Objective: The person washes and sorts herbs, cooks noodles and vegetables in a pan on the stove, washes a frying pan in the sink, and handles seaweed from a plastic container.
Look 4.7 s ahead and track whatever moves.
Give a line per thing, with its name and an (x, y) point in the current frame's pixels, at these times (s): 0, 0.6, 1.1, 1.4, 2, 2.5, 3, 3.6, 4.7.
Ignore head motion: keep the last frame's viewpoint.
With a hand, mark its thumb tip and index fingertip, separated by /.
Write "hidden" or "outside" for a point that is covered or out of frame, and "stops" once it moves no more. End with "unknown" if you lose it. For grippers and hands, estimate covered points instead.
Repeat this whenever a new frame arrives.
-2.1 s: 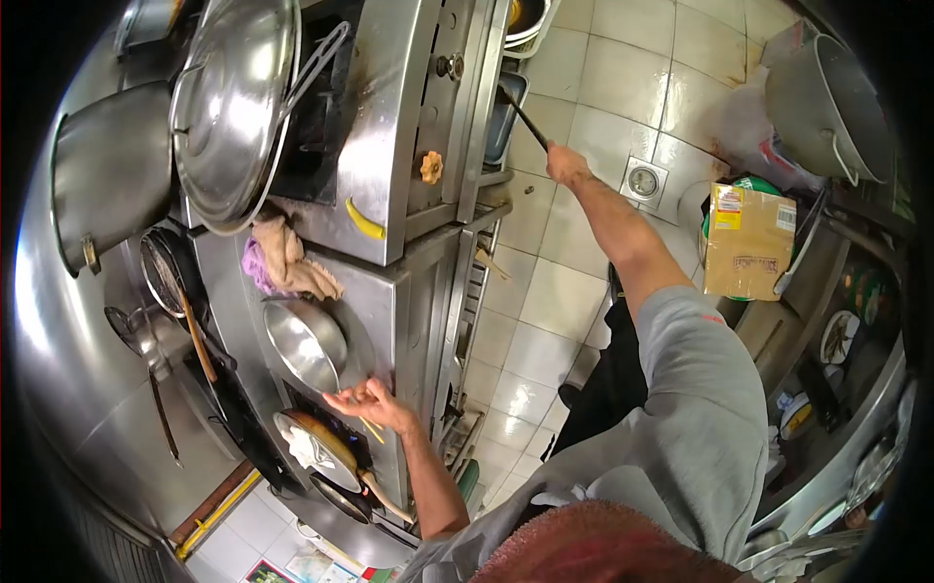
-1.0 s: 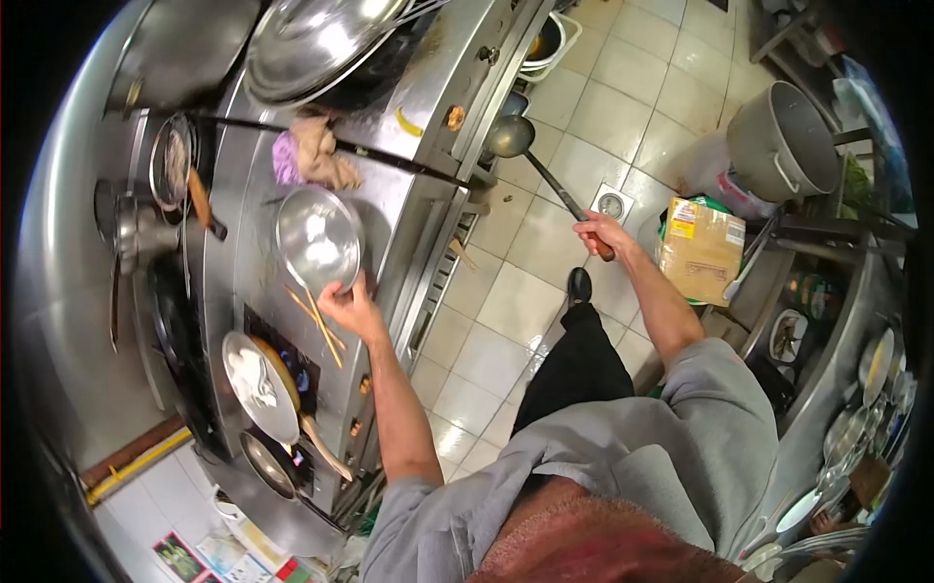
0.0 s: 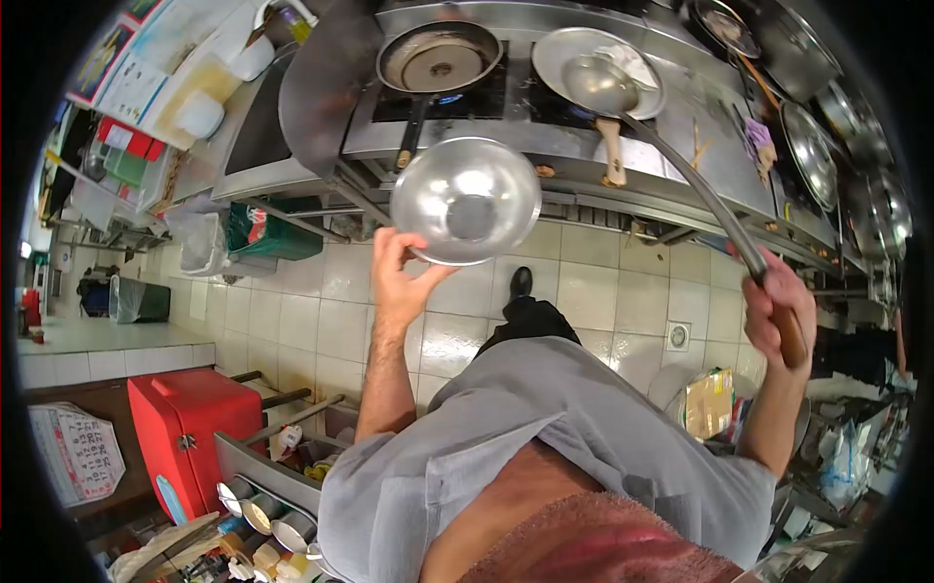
long steel ladle with wooden handle: (689, 175) (484, 56) (457, 86) (399, 79) hidden hidden hidden hidden hidden
empty steel mixing bowl: (466, 201) (215, 153) (304, 93) (278, 81) hidden hidden hidden hidden hidden
left hand: (456, 263)/(429, 241) (218, 168)/(208, 174) (295, 93)/(287, 92) (252, 43)/(252, 33) (401, 272)/(438, 228) (659, 530)/(693, 521) (681, 555)/(687, 545) (686, 572)/(678, 571) (660, 513)/(660, 508)
right hand: (775, 274)/(738, 242) (481, 91)/(483, 61) (381, 107)/(406, 87) (367, 112)/(384, 116) unknown

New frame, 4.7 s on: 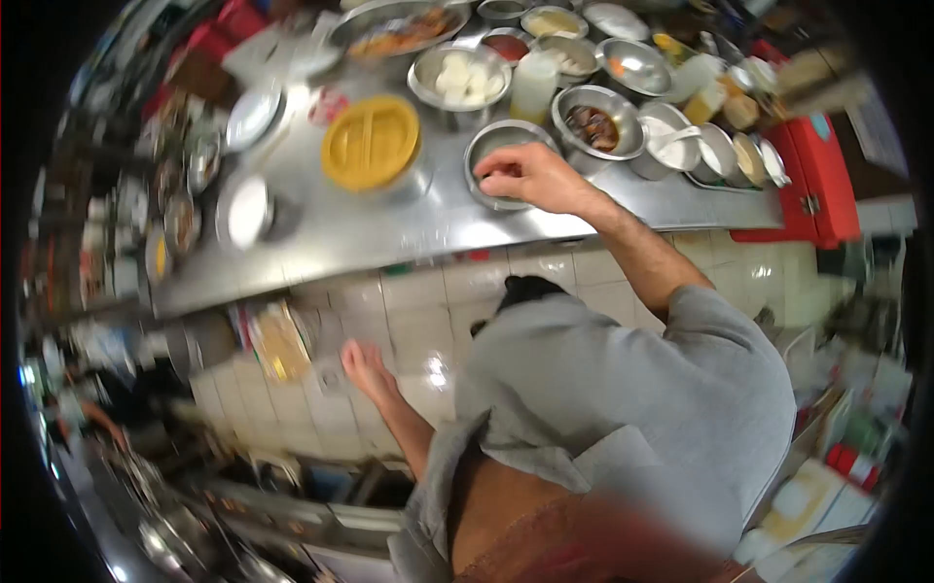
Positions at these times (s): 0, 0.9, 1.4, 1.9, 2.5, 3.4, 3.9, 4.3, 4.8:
clear plastic container of seaweed: hidden (490, 264) (463, 372) (363, 364) (285, 300) (251, 294) (285, 312) (364, 434) (663, 537)
round translucent plastic lid: hidden (493, 223) (468, 316) (406, 299) (333, 266) (346, 158) stops
clump of dark seaweed: hidden hidden hidden hidden hidden hidden (293, 302) (332, 428) outside
left hand: (351, 341)/(350, 338) (482, 451)/(482, 450) (414, 430)/(409, 415) (292, 374)/(315, 345) (242, 296)/(264, 276) (223, 307)/(227, 282) (259, 336)/(255, 314) (353, 470)/(335, 446) (671, 552)/(647, 555)
right hand: (488, 184)/(484, 171) (492, 245)/(494, 255) (471, 339)/(476, 333) (326, 328)/(328, 318) (210, 294)/(210, 281) (261, 285)/(248, 283) (302, 304)/(283, 306) (342, 460)/(320, 446) outside

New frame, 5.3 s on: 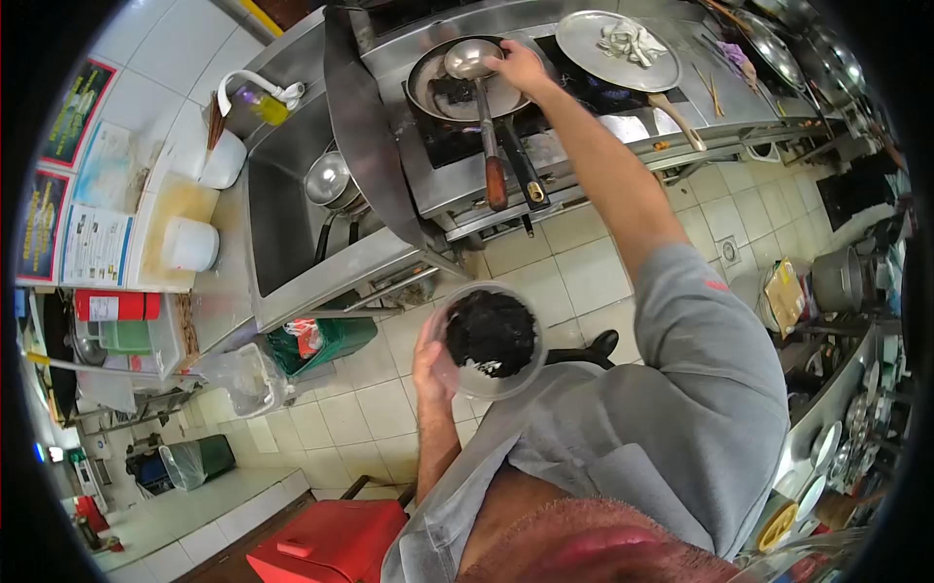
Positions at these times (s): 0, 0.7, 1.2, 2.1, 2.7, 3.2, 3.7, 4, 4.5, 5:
long steel ladle with wooden handle: (485, 114) (485, 114) (485, 114) (485, 114) (485, 114) (485, 114) (485, 114) (485, 114) (266, 192) (273, 160)
clear plastic container of seaweed: (489, 338) (814, 215) (853, 235) (834, 217) (788, 261) (771, 346) hidden hidden hidden hidden
round translucent plastic lid: (787, 475) (787, 475) (855, 282) (834, 218) (790, 261) (772, 345) hidden hidden hidden hidden
left hand: (437, 343)/(446, 299) (811, 191)/(808, 187) (852, 217)/(852, 219) (836, 208)/(835, 214) (774, 182)/(766, 186) (786, 223)/(780, 225) (663, 200)/(654, 198) (462, 239)/(462, 243) (288, 263)/(293, 265) (287, 255)/(290, 255)
right hand: (481, 58)/(502, 41) (855, 259)/(862, 259) (844, 272)/(849, 278) (844, 226)/(838, 233) (797, 263)/(788, 273) (779, 361)/(774, 359) (729, 307)/(721, 306) (512, 144)/(506, 144) (253, 217)/(260, 220) (278, 186)/(275, 166)

